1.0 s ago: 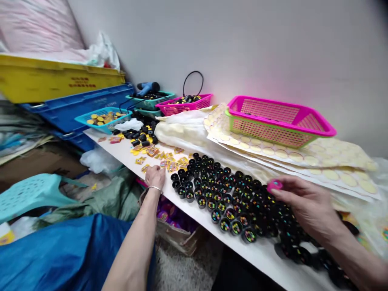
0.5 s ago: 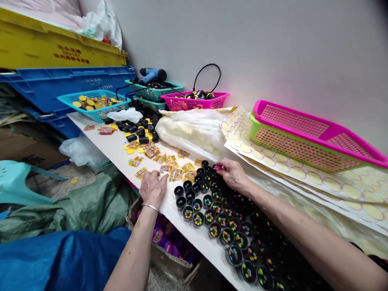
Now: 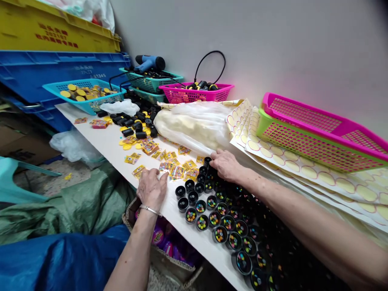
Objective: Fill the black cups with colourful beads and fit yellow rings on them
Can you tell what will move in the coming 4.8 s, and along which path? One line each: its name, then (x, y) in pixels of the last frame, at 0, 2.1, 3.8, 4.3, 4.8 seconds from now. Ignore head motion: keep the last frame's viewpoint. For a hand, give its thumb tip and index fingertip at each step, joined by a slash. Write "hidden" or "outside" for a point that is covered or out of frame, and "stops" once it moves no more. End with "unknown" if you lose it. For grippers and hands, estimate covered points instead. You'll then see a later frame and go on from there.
small pink scoop cap: hidden (364, 249) (360, 221) outside outside
right hand: (217, 168)/(217, 171) (366, 259)/(360, 247) (365, 230)/(355, 216) outside outside

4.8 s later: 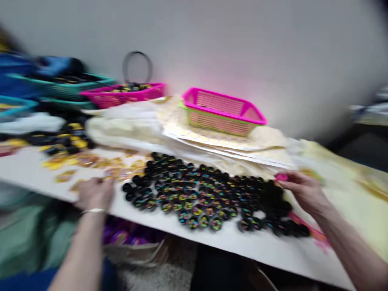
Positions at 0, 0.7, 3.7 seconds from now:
small pink scoop cap: (281, 178) (153, 162) (273, 186)
right hand: (276, 182)/(277, 176) (155, 164)/(153, 166) (267, 190)/(266, 181)

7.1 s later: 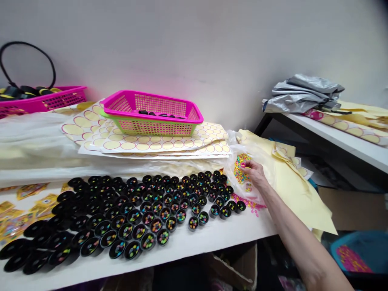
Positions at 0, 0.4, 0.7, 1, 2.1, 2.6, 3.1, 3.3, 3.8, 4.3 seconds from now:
small pink scoop cap: (244, 166) (165, 194) (64, 223) (70, 211) (240, 172) (242, 169) (154, 190) (65, 214) (57, 214) hidden
right hand: (240, 167)/(241, 166) (165, 200)/(165, 191) (67, 229)/(62, 227) (73, 212)/(68, 215) (235, 175)/(235, 174) (238, 171)/(240, 169) (153, 196)/(154, 188) (66, 221)/(66, 215) (57, 218)/(55, 222) (35, 238)/(42, 239)

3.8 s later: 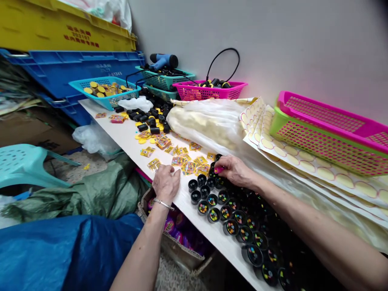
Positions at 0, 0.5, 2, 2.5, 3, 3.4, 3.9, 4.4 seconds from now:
small pink scoop cap: (219, 170) hidden hidden hidden (385, 253) (234, 196) (202, 178) hidden
left hand: (178, 170)/(175, 174) (178, 170)/(175, 174) (176, 178)/(175, 182) (177, 173)/(174, 178) (181, 167)/(178, 172) (178, 171)/(177, 176) stops
right hand: (219, 172)/(216, 174) (209, 178)/(209, 181) unknown

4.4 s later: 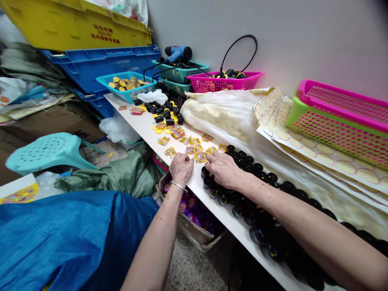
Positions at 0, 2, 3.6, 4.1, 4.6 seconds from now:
right hand: (213, 170)/(211, 172) outside unknown

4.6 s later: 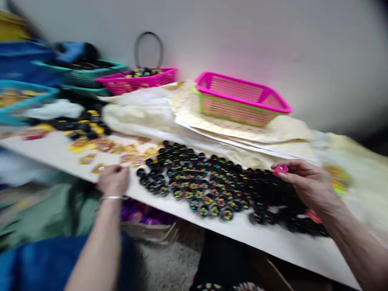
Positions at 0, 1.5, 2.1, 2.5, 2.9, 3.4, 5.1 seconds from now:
small pink scoop cap: (281, 170) hidden (327, 183) (286, 170) (164, 165) hidden (366, 197)

